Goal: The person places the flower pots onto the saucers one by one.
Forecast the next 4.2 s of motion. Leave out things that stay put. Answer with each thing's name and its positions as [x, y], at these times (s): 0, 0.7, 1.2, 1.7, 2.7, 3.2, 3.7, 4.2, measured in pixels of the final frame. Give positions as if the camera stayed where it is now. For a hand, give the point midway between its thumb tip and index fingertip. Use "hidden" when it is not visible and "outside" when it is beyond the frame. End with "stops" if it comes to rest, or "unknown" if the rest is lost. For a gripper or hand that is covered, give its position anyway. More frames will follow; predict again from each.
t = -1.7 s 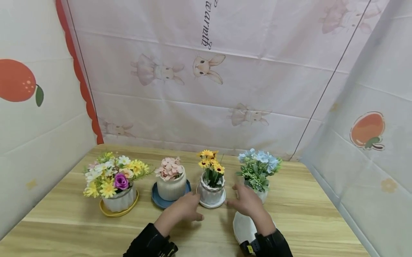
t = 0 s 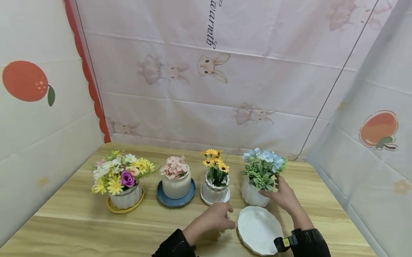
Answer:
white pot with blue flowers: [260, 180] [259, 179] [259, 179] [259, 179] [264, 175] [265, 188] [266, 197] [263, 197]
large white scalloped saucer: [260, 230] [260, 230] [260, 230] [261, 229] [258, 227] [259, 225] [259, 222] [259, 217]
right hand: [264, 183] [251, 179] [252, 180] [252, 180] [258, 176] [261, 187] [262, 198] [259, 198]

